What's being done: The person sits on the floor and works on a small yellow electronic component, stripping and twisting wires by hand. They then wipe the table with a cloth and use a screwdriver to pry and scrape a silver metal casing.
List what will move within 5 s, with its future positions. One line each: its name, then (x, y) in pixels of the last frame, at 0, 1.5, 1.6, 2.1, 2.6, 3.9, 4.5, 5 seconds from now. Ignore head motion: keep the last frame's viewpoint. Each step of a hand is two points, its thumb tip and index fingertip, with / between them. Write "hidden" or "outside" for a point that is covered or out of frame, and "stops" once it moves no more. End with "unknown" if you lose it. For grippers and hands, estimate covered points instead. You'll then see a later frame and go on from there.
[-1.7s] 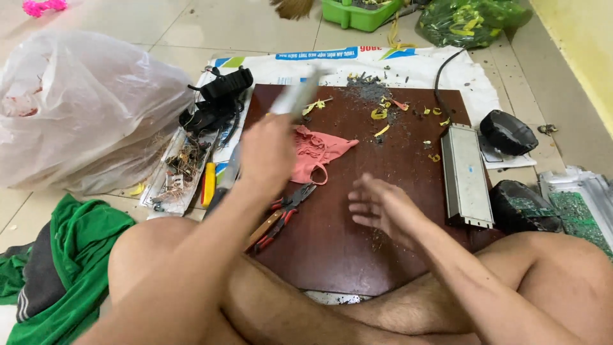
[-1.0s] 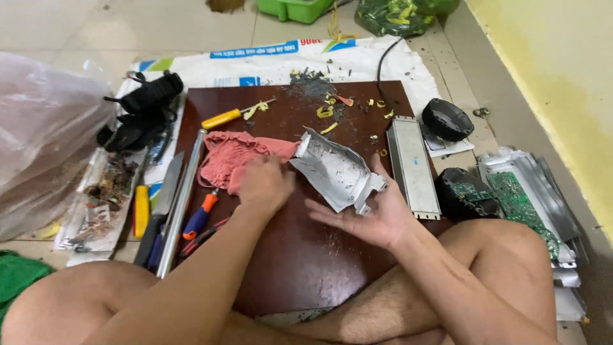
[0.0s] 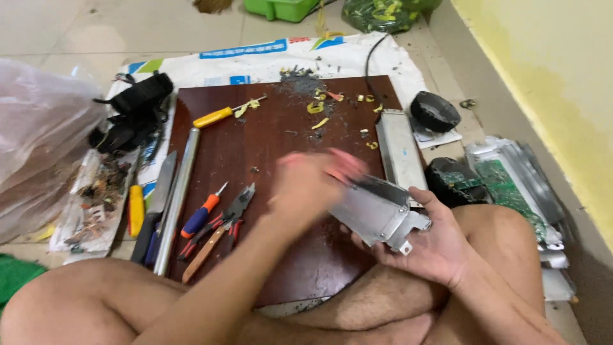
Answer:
open silver metal casing: (375, 211) (337, 208) (336, 209) (342, 212) (335, 215) (334, 210) (337, 207) (332, 198)
pink cloth: (337, 165) (243, 167) stops
blue and orange screwdriver: (203, 213) (203, 213) (203, 213) (203, 213) (203, 213) (341, 223) (346, 220) (345, 206)
wooden-handled knife: (206, 249) hidden hidden (257, 243) stops
red and black pliers: (225, 220) (225, 220) (225, 220) (215, 233) (224, 226) (229, 234) stops
left hand: (335, 182)/(340, 177) (240, 251)/(231, 233) (235, 246)/(230, 234) (246, 240)/(238, 232) (247, 239)/(237, 234) (340, 227)/(339, 229) (338, 221)/(343, 225) (342, 205)/(344, 209)
right hand: (416, 189)/(368, 202) (344, 228)/(356, 219) (345, 228)/(359, 220) (345, 231)/(365, 226) (342, 237)/(360, 223) (352, 241)/(352, 239) (352, 242)/(346, 240) (346, 248)/(343, 242)

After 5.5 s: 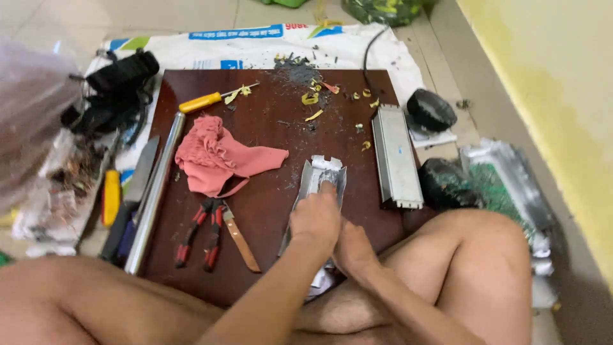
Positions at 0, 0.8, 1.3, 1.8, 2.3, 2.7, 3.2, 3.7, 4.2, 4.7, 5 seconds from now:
open silver metal casing: (320, 189) (316, 195) (317, 198) (320, 198) (316, 198) (318, 198) (315, 221) (314, 221) (327, 224) (328, 221) (324, 219)
blue and orange screwdriver: hidden hidden hidden hidden (325, 208) (315, 213) (299, 221) (253, 263) hidden hidden hidden
left hand: (329, 193)/(327, 196) (323, 205)/(326, 217) (319, 214)/(320, 224) (312, 200)/(314, 209) (313, 210)/(313, 216) (314, 205)/(314, 211) (303, 225)/(289, 216) (257, 264)/(257, 253) (268, 248)/(274, 228) (267, 241)/(272, 225) (271, 245)/(277, 234)
right hand: (332, 236)/(330, 235) (334, 236)/(330, 229) (332, 234)/(329, 236) (329, 243)/(329, 238) (334, 245)/(331, 238) (331, 241)/(331, 239) (324, 232)/(330, 221) (306, 239)/(312, 187) (301, 249)/(308, 193) (310, 247)/(309, 194) (307, 246)/(309, 192)

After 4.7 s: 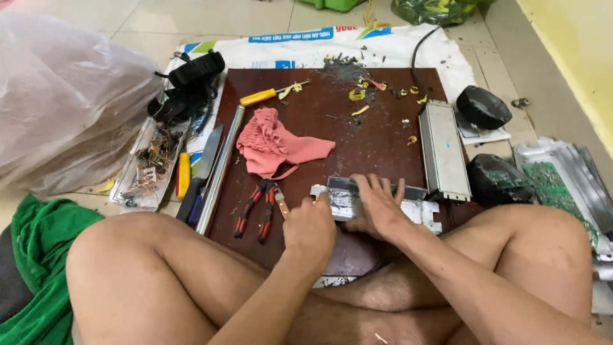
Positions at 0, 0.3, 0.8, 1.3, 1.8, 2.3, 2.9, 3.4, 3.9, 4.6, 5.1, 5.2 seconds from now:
open silver metal casing: (372, 203) (368, 201) (368, 206) (371, 185) (398, 178) (375, 189) (391, 188) (381, 188) stops
blue and orange screwdriver: hidden hidden (304, 226) (290, 238) (292, 226) (328, 242) (336, 250) stops
wooden-handled knife: (283, 203) (283, 203) (283, 203) (283, 203) (283, 203) (286, 227) (310, 233) (317, 295) (315, 289) hidden hidden hidden
left hand: (315, 215)/(320, 203) (320, 218)/(324, 210) (312, 221)/(312, 204) (309, 224)/(309, 204) (303, 226)/(302, 211) (278, 193)/(264, 187) (317, 221)/(317, 217) (356, 240)/(356, 249) (359, 236)/(359, 239) (359, 233)/(354, 234) stops
right hand: (353, 226)/(354, 178) (350, 226)/(353, 176) (342, 219)/(356, 208) (353, 203)/(365, 204) (401, 199)/(417, 188) (388, 197)/(401, 195) (394, 196)/(407, 195) (394, 184)/(395, 201) (396, 192)/(394, 206) stops

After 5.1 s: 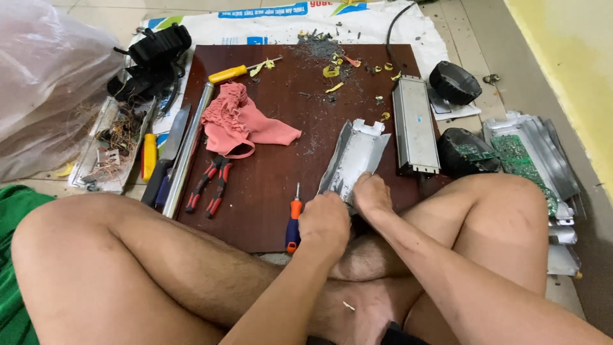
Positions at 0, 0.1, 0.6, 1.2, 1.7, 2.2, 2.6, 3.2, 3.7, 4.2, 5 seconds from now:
wooden-handled knife: hidden hidden hidden hidden hidden (253, 268) (255, 268) (249, 256) (241, 195) (265, 170) (270, 169)
left hand: (334, 209)/(333, 213) (334, 208)/(334, 213) (330, 209)/(330, 214) (333, 212)/(332, 216) (324, 217)/(323, 214) (308, 220)/(309, 221) (309, 222)/(311, 226) (312, 218)/(312, 223) (299, 198)/(305, 195) (321, 186)/(320, 186) (325, 188)/(325, 190)
right hand: (368, 174)/(368, 185) (367, 174)/(367, 186) (368, 175)/(368, 184) (367, 176)/(366, 186) (362, 177)/(365, 184) (345, 196)/(360, 191) (344, 195)/(361, 193) (347, 193)/(361, 191) (371, 191)/(375, 170) (373, 195)/(371, 166) (372, 194)/(372, 165)

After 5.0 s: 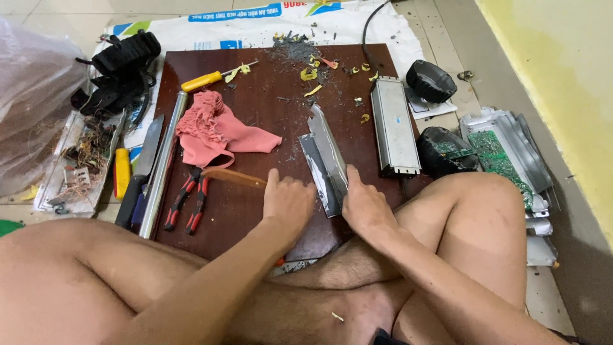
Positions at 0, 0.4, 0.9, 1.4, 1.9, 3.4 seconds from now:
wooden-handled knife: (245, 179) (243, 177) (239, 203) (247, 208) (244, 204) (239, 196)

